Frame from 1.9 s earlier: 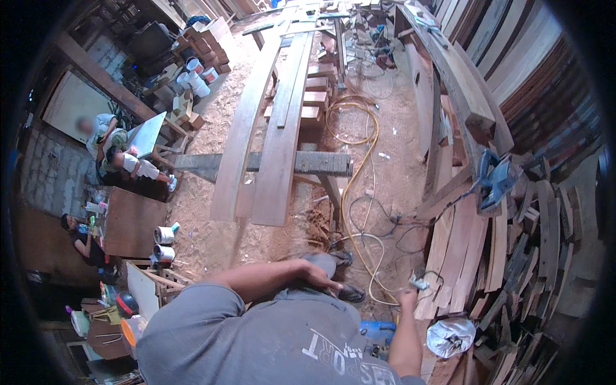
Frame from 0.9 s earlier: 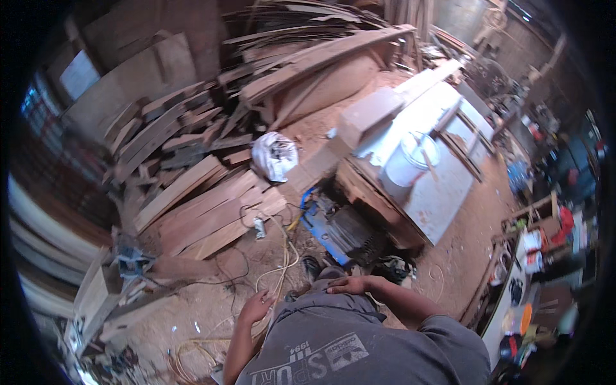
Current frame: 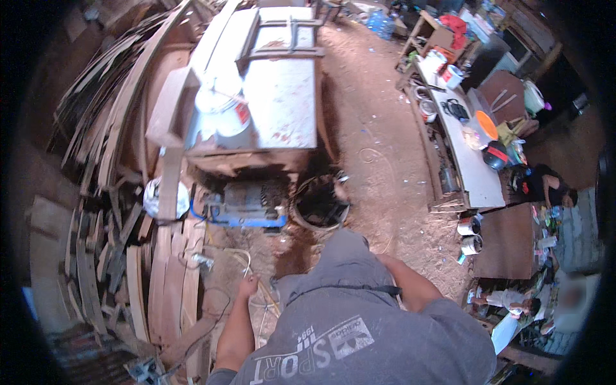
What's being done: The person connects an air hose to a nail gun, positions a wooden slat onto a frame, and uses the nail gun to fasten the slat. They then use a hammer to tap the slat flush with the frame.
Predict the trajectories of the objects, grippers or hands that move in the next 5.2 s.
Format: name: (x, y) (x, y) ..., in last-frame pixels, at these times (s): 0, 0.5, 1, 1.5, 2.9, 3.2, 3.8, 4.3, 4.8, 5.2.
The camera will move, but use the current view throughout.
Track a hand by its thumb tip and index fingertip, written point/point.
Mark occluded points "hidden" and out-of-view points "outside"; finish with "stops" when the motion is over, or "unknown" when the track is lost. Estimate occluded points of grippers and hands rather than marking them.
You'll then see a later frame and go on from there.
left hand: (259, 275)/(255, 277) (330, 260)/(321, 262) (393, 175)/(384, 179) (368, 145)/(361, 145) (389, 65)/(386, 67) (389, 61)/(386, 63) (394, 59)/(390, 62) (427, 57)/(425, 56) (442, 58)/(442, 57) (449, 66)/(450, 66)
right hand: (368, 266)/(370, 263) (380, 243)/(375, 246) (422, 234)/(417, 234) (429, 159)/(427, 166) (439, 58)/(441, 66) (440, 59)/(441, 65) (452, 68)/(451, 72) (445, 65)/(447, 71) (445, 67)/(448, 72) (445, 79)/(448, 80)

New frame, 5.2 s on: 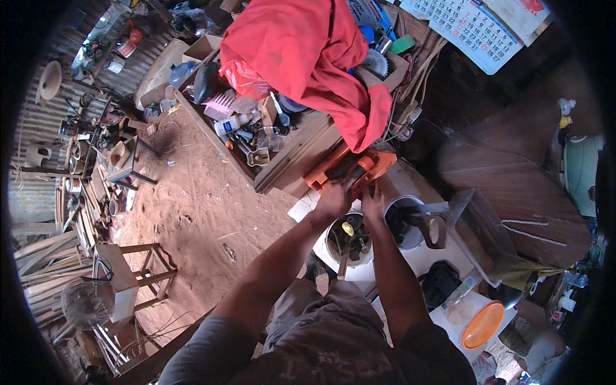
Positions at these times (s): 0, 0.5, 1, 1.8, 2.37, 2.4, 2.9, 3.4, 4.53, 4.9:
orange and black nail gun: hidden (349, 168) (359, 168) (281, 263) (277, 266) (276, 267) (271, 268) (272, 269) (282, 269) (285, 262)
orange plastic tool case: (350, 169) (346, 169) (337, 165) (342, 164) (343, 162) (341, 162) (339, 162) (333, 168) (329, 175) (330, 167)
left hand: (357, 191)/(358, 176) (361, 172)/(357, 161) (350, 187)/(344, 170) (282, 287)/(274, 265) (277, 286)/(273, 271) (277, 287)/(273, 271) (270, 288)/(270, 278) (271, 290)/(268, 277) (282, 291)/(276, 274) (286, 289)/(279, 271)
right hand: (362, 188)/(368, 179) (354, 181)/(357, 173) (353, 183)/(350, 179) (315, 176)/(328, 167) (309, 177)/(323, 169) (310, 176)/(324, 170) (315, 173)/(346, 163) (340, 145)/(370, 132) (337, 95)/(350, 67) (347, 116)/(358, 102)

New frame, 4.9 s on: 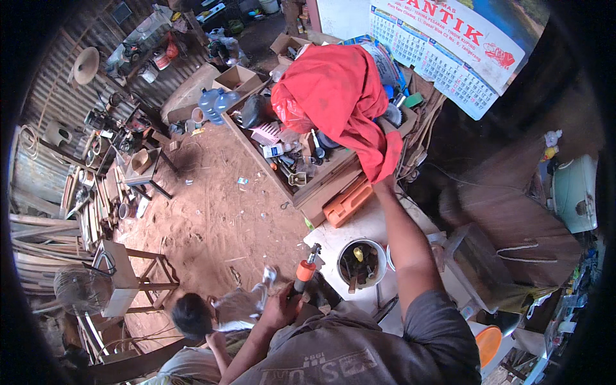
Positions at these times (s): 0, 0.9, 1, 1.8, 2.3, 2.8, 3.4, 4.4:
orange and black nail gun: (303, 276) (304, 279) (301, 282) (285, 275) (283, 277) (321, 294) (421, 308) (399, 308)
red and blue cloth garment: (337, 96) (337, 96) (337, 96) (337, 96) (337, 96) (337, 96) (337, 96) (303, 71)
left hand: (301, 300)/(296, 284) (298, 299)/(293, 286) (296, 301)/(292, 288) (282, 294)/(280, 286) (281, 295)/(278, 285) (307, 302)/(316, 285) (361, 198)/(370, 163) (288, 40)/(268, 41)
right hand: (369, 159)/(379, 147) (364, 178)/(380, 172) (360, 181)/(377, 172) (316, 215)/(340, 206) (316, 211)/(338, 205) (322, 302)/(325, 286) (404, 327)/(412, 323) (390, 308)/(404, 307)

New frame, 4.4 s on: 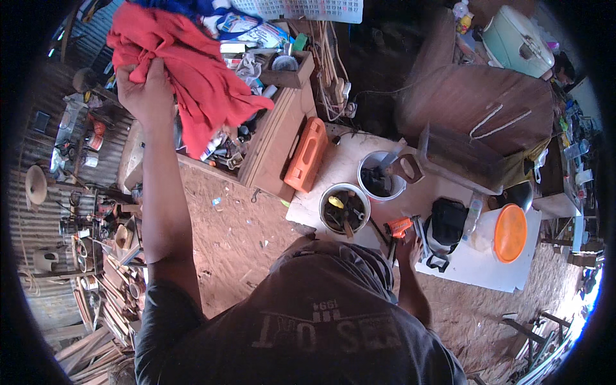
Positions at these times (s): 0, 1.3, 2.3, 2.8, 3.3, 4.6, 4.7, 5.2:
orange and black nail gun: (407, 234) (404, 238) (404, 238) (404, 238) (404, 238) (444, 300) (443, 305) (440, 363)
red and blue cloth garment: (183, 69) (383, 179) stops
silver strip of nails: hidden hidden (223, 49) (218, 61) (305, 220) hidden hidden hidden
left hand: (161, 55)/(147, 65) (312, 224)/(312, 209) (270, 282)/(271, 285) (259, 257)/(261, 258) (292, 221)/(306, 221) (410, 315)/(423, 300) (411, 319)/(424, 306) (427, 352)/(441, 355)
right hand: (401, 239)/(414, 231) (380, 160)/(388, 149) (234, 58)/(239, 58) (217, 65)/(219, 54) (303, 235)/(311, 212) (446, 305)/(444, 300) (446, 311)/(443, 307) (439, 371)/(438, 364)

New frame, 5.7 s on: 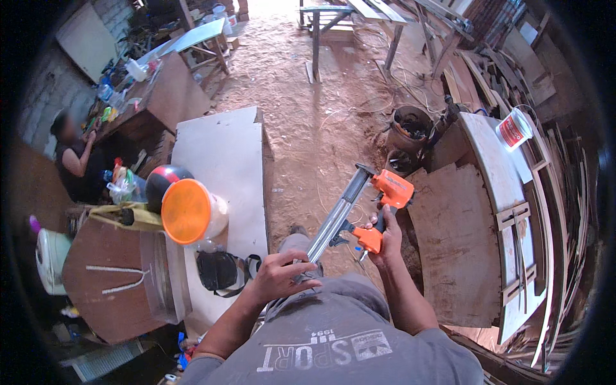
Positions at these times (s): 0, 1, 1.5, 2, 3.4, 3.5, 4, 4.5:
orange and black nail gun: (371, 209) (308, 157) (327, 160) (350, 147) (403, 37) (411, 34) (424, 24) (418, 8)
left hand: (317, 283)/(314, 266) (263, 177)/(264, 183) (231, 287)/(232, 288) (239, 261)/(245, 265) (404, 38)/(403, 42) (410, 34)/(408, 38) (426, 25)/(425, 29) (422, 10)/(419, 12)
right hand: (387, 206)/(379, 208) (316, 147)/(312, 150) (325, 153)/(322, 155) (357, 140)/(354, 145) (411, 62)/(411, 73) (410, 70)/(410, 86) (428, 71)/(428, 78) (449, 52)/(451, 55)

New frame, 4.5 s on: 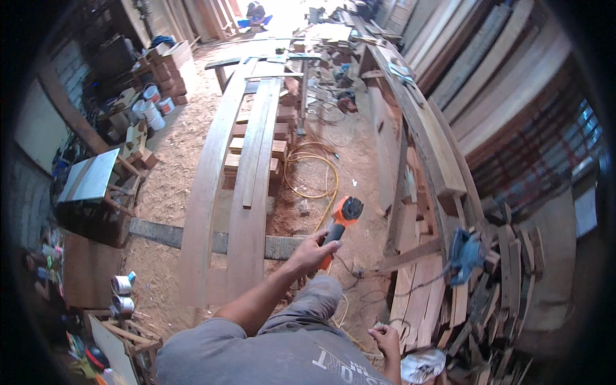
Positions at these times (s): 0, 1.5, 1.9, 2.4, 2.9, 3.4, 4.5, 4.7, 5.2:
orange and black nail gun: (337, 228) (245, 120) (222, 122) (223, 123) (246, 128) (252, 118) (252, 106) (253, 63) (295, 22)
yellow air hose: (313, 173) (313, 173) (311, 173) (311, 163) (322, 43) (339, 27) (351, 19) (340, 8) (323, 62)
left hand: (340, 243)/(337, 240) (254, 125)/(243, 124) (240, 130)/(221, 130) (241, 130)/(223, 128) (257, 133)/(243, 130) (263, 122)/(252, 121) (264, 110)/(252, 111) (264, 66)/(256, 69) (299, 20)/(297, 20)
right hand: (369, 331)/(374, 332) (358, 153)/(357, 157) (339, 162)/(340, 163) (328, 152)/(330, 154) (367, 45)/(359, 48) outside outside outside/(363, 1) (334, 41)/(328, 43)

